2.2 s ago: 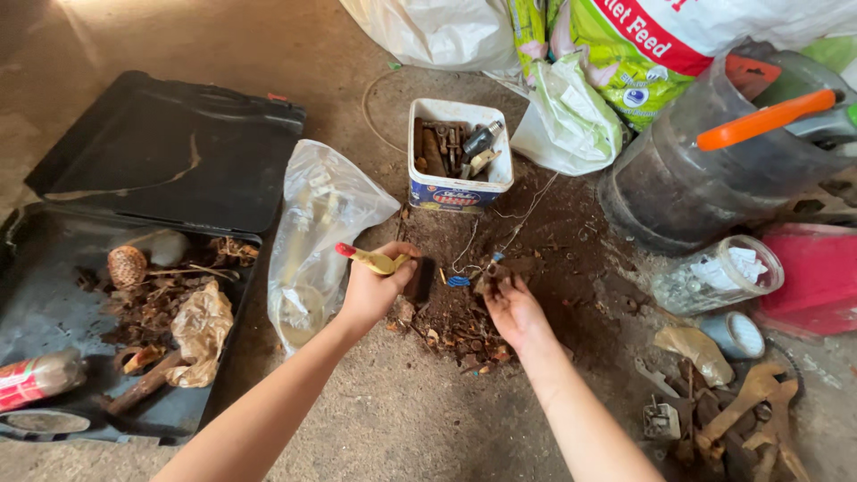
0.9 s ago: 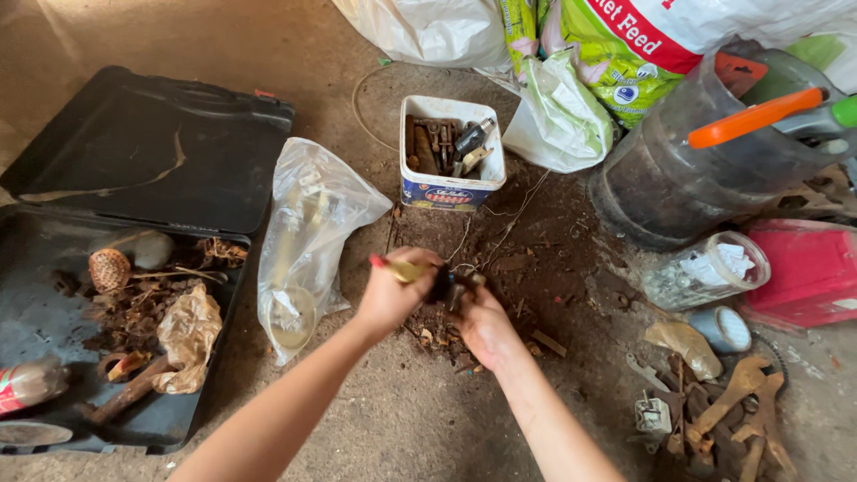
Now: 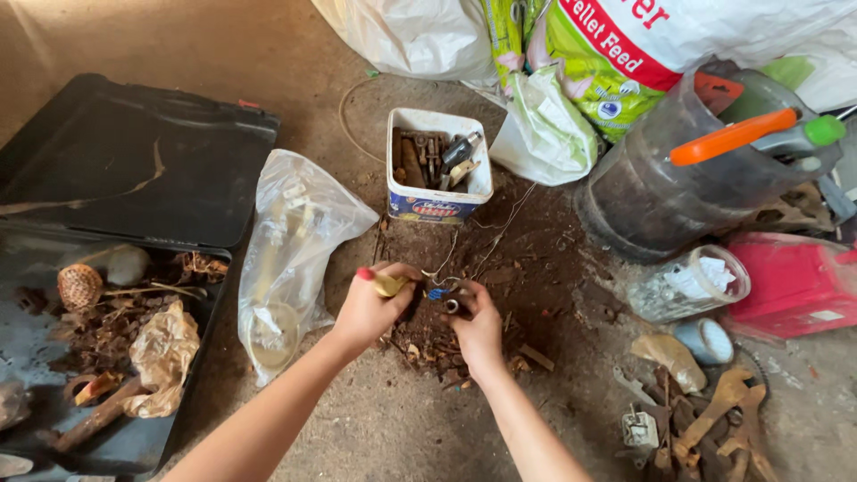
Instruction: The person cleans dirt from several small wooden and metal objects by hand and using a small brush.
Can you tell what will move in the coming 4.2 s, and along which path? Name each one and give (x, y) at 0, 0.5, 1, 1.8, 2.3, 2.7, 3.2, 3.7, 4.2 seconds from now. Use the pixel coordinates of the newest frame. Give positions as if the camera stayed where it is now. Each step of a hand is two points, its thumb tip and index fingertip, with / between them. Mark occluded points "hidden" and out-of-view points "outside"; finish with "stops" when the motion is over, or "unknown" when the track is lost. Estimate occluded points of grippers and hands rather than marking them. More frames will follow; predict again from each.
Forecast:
paintbrush with yellow red-tipped handle: (390, 287) (387, 302) (387, 291) (382, 286) (369, 264) (373, 267) (379, 267) (365, 272) (369, 274)
short cylindrical metal socket: (454, 305) (454, 303) (445, 305) (453, 296) (437, 296) (435, 300) (436, 298) (457, 259) (435, 274)
left hand: (412, 292)/(420, 280) (409, 305)/(413, 294) (411, 290)/(417, 281) (409, 287)/(413, 277) (394, 264)/(399, 256) (395, 265)/(402, 257) (402, 264)/(407, 258) (388, 271)/(389, 263) (390, 271)/(393, 265)
right hand: (448, 318)/(459, 283) (446, 313)/(453, 281) (443, 314)/(453, 274) (451, 296)/(453, 281) (446, 296)/(440, 285) (446, 298)/(440, 288) (443, 301)/(441, 284) (446, 267)/(452, 262) (433, 276)/(436, 265)

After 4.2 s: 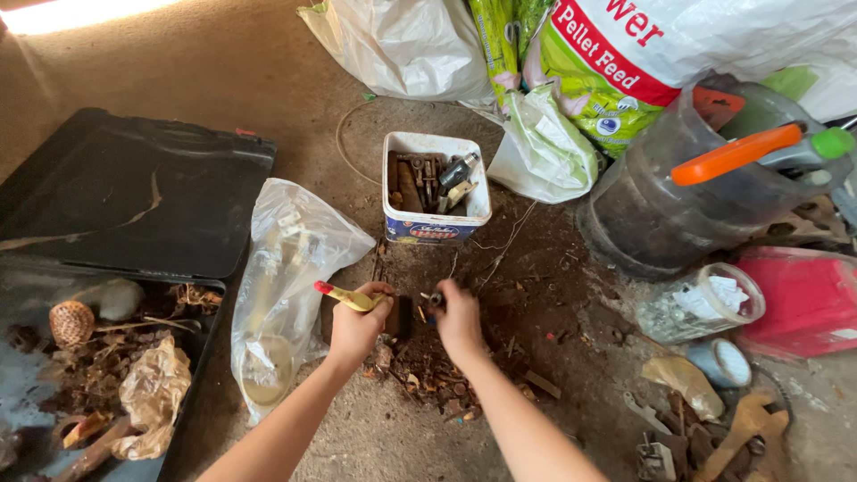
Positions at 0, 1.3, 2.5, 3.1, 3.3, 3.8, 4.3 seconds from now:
paintbrush with yellow red-tipped handle: (367, 304) (349, 306) (377, 314) (390, 327) (390, 316) (373, 312) (357, 308)
short cylindrical metal socket: (437, 300) (447, 307) (437, 320) hidden hidden hidden (430, 335)
left hand: (389, 300)/(392, 294) (375, 305)/(378, 296) (401, 316)/(405, 303) (411, 332)/(415, 322) (410, 322)/(416, 313) (398, 315)/(404, 306) (380, 303)/(386, 296)
right hand: (434, 302)/(437, 291) (437, 315)/(443, 302) (435, 308)/(427, 303) (451, 318)/(438, 318) (448, 316)/(436, 322) (438, 319)/(425, 322) (438, 321)/(423, 335)

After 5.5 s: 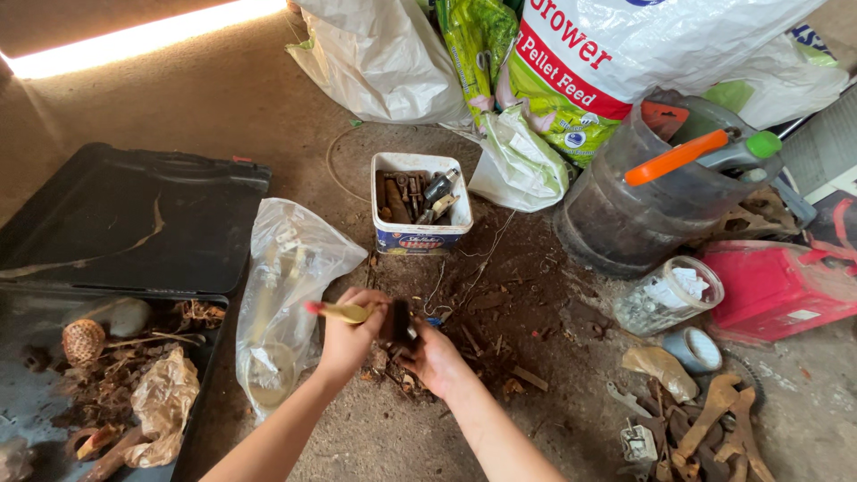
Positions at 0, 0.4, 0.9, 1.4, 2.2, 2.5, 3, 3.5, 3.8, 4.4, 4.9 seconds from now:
paintbrush with yellow red-tipped handle: (362, 315) (337, 301) (342, 309) (367, 318) (370, 318) (377, 332) (372, 327) (355, 322) (351, 319) (360, 317) (352, 314)
short cylindrical metal socket: (411, 333) (410, 318) (405, 344) (412, 345) (424, 347) (432, 339) (425, 323) (415, 327) (427, 224) hidden hidden
small rusty metal bar: (471, 340) (471, 340) (471, 340) (471, 340) (471, 340) (471, 340) (471, 340) (471, 340) (471, 340) (473, 339) (452, 319)
left hand: (381, 309)/(384, 302) (366, 292)/(370, 285) (365, 303)/(368, 296) (392, 316)/(396, 311) (390, 326)/(394, 318) (394, 344)/(397, 336) (389, 333)/(391, 324) (372, 326)/(374, 318) (368, 324)/(371, 317) (378, 320)/(381, 315) (379, 311)/(383, 308)
right hand: (414, 320)/(404, 315) (425, 316)/(426, 307) (395, 350)/(400, 331) (431, 318)/(417, 317) (428, 334)/(419, 320) (435, 348)/(430, 332) (425, 337)/(422, 316) (413, 327)/(414, 317) (434, 221)/(430, 228) (473, 346)/(483, 336) (456, 311)/(449, 303)

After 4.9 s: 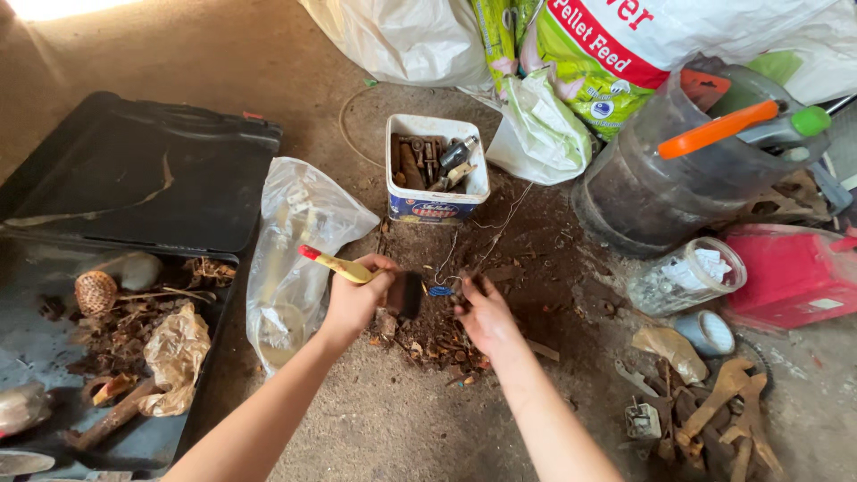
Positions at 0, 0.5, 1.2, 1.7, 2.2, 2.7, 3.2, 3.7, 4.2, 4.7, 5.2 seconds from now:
paintbrush with yellow red-tipped handle: (364, 276) (359, 265) (368, 276) (375, 284) (361, 280) (373, 290) (348, 288) (351, 282) (345, 281) (329, 278) (371, 277)
small rusty metal bar: (463, 287) (428, 289) (434, 311) (440, 310) (441, 309) (448, 315) (444, 185) hidden hidden hidden hidden
thin rusty metal rod: hidden hidden hidden hidden hidden hidden hidden hidden (463, 308) (453, 306) (426, 310)
left hand: (391, 274)/(396, 272) (383, 259)/(389, 255) (393, 277)/(398, 271) (400, 282)/(404, 278) (386, 277)/(393, 271) (398, 285)/(401, 280) (373, 278)/(374, 274) (376, 270)/(378, 268) (370, 271)/(371, 267) (356, 264)/(357, 261) (394, 274)/(399, 266)
right hand: (466, 280)/(459, 272) (429, 301)/(418, 285) (435, 303)/(429, 293) (442, 296)/(431, 293) (443, 303)/(436, 295) (447, 305)/(440, 303) (459, 184)/(451, 186) (460, 297)/(459, 293) (456, 307)/(456, 301) (458, 312)/(457, 306) (433, 287)/(431, 287)

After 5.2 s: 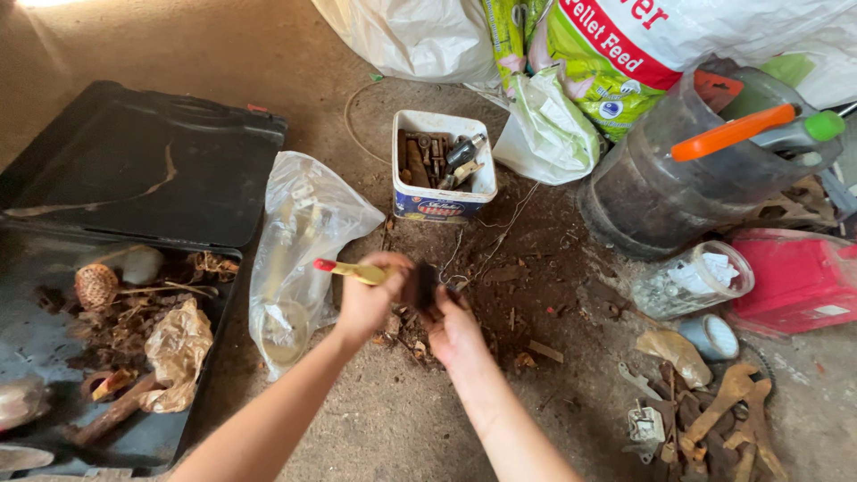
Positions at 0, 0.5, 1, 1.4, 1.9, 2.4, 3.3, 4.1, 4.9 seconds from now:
paintbrush with yellow red-tipped handle: (378, 277) (376, 271) (374, 274) (379, 281) (370, 282) (347, 273) (365, 267) (390, 239) (356, 262)
thin rusty metal rod: (431, 312) (427, 318) (428, 315) (421, 332) (417, 332) (427, 299) (425, 307) (424, 296) (455, 192)
left hand: (401, 274)/(406, 267) (399, 269)/(406, 262) (397, 269)/(401, 261) (402, 287)/(410, 280) (395, 285)/(400, 282) (371, 271)/(376, 266) (388, 268)/(397, 263) (412, 241)/(418, 234) (377, 258)/(380, 254)
right hand: (439, 289)/(437, 288) (436, 299)/(432, 299) (438, 300)/(435, 300) (426, 311)/(422, 303) (422, 315)/(414, 309) (425, 303)/(418, 302) (422, 298)/(413, 295) (431, 287)/(423, 279) (458, 190)/(454, 195)

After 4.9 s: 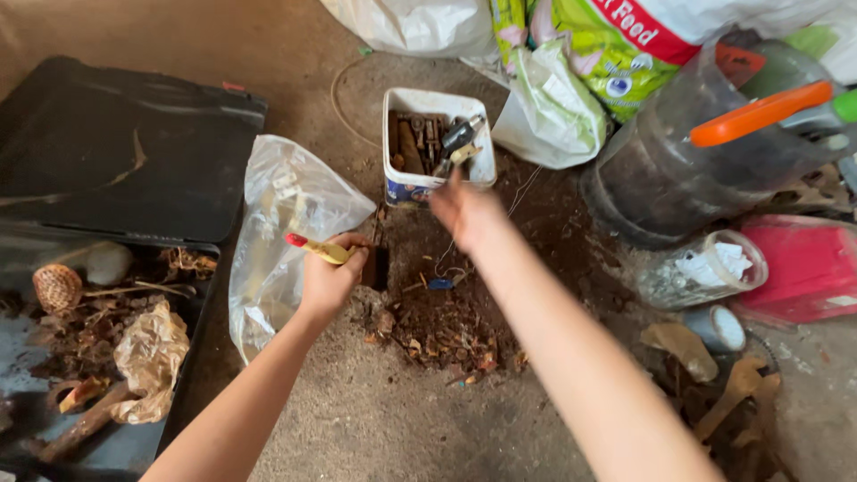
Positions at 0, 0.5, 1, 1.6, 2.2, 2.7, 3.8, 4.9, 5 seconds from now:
paintbrush with yellow red-tipped handle: (340, 256) (367, 259) (365, 272) (343, 275) (337, 279) (339, 280) (393, 287) (335, 277) (334, 277)
small brown dirt-covered scrap: hidden hidden hidden hidden hidden (466, 315) (456, 283) (470, 297) (466, 308)
left hand: (363, 251)/(367, 247) (393, 256)/(397, 255) (391, 272)/(395, 267) (371, 274)/(376, 269) (365, 278)/(370, 274) (363, 279)/(370, 276) (414, 289)/(420, 282) (359, 275)/(363, 271) (359, 275)/(364, 270)
right hand: (451, 175)/(447, 180) (537, 283)/(535, 279) (508, 331)/(514, 325) (481, 316)/(472, 313) (507, 306)/(512, 304) (454, 314)/(455, 306) (472, 270)/(461, 256) (467, 291)/(460, 298) (461, 315)/(466, 315)

